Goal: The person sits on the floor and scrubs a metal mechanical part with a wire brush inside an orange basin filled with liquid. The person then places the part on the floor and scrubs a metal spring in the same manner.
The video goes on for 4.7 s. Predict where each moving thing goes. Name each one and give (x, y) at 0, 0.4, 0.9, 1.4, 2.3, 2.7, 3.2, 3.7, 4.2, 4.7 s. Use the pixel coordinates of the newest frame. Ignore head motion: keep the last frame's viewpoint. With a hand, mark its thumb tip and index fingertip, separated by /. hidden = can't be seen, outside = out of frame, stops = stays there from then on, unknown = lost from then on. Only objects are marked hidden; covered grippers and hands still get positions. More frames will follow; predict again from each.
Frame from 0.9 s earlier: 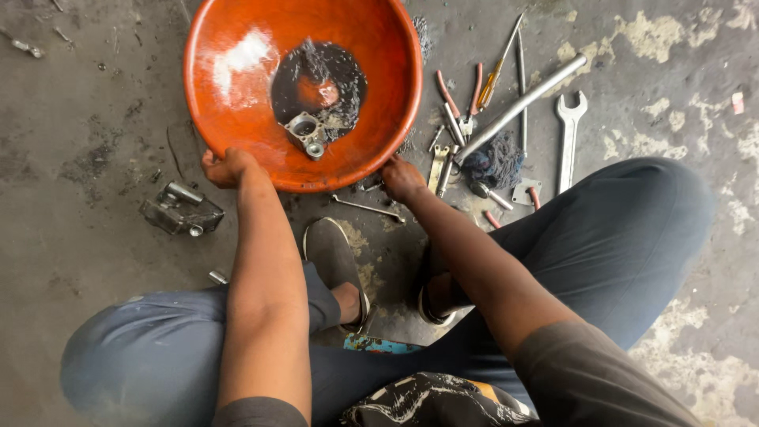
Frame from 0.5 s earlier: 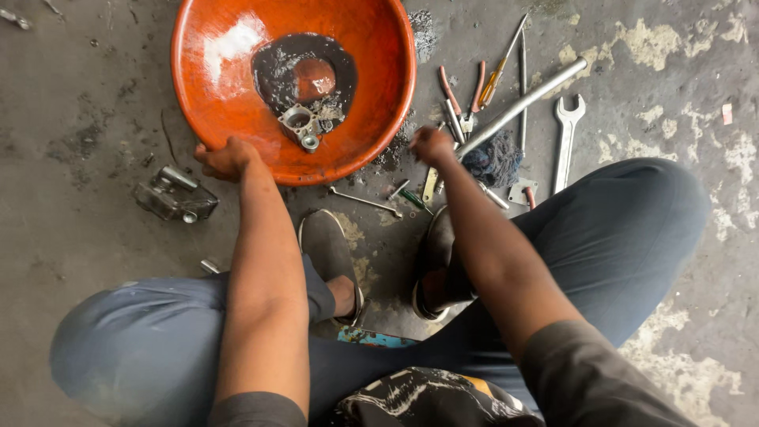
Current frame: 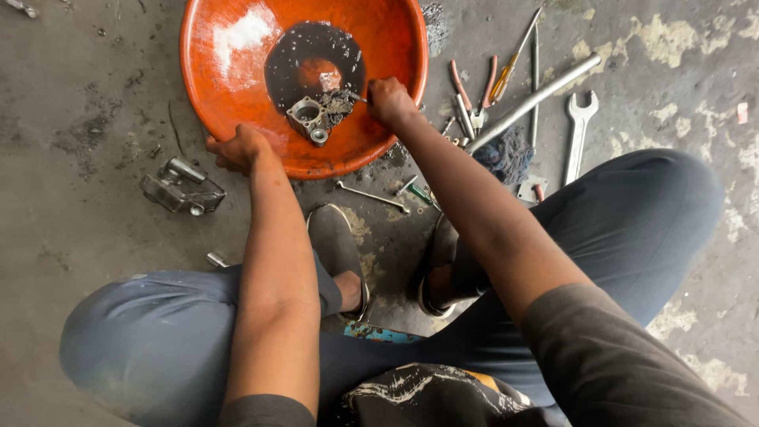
long silver metal pipe: (533, 102) (533, 102) (533, 102) (533, 102) (533, 102) (574, 67) (599, 75) (557, 91) stops
dark blue rag wad: (505, 158) (505, 158) (505, 158) (505, 158) (500, 159) (549, 159) (549, 159) (525, 160) (529, 170) (529, 170)
round metal disc: hidden hidden hidden hidden hidden hidden (515, 189) (475, 145) (427, 94) (392, 90)
short silver metal pin: (406, 186) (406, 186) (408, 178) (429, 112) hidden hidden hidden hidden hidden hidden
flat brass-colored metal plate: (444, 176) (444, 176) (444, 176) (444, 176) (444, 176) (458, 185) (438, 201) stops
left hand: (240, 130)/(208, 137) (386, 95)/(390, 95) (400, 184)/(403, 176) (418, 126)/(426, 121) (456, 143)/(462, 116) (455, 160)/(448, 141) (458, 149)/(453, 135) (460, 153)/(464, 130) (446, 172)/(441, 166) (442, 141)/(441, 136)
right hand: (370, 96)/(371, 91) (455, 98)/(454, 101) (438, 128)/(451, 107) (448, 89)/(449, 86) (511, 152)/(518, 146) (490, 130)/(503, 128) (486, 158)/(501, 150) (510, 180)/(512, 186) (431, 97)/(445, 97) (463, 36)/(461, 31)

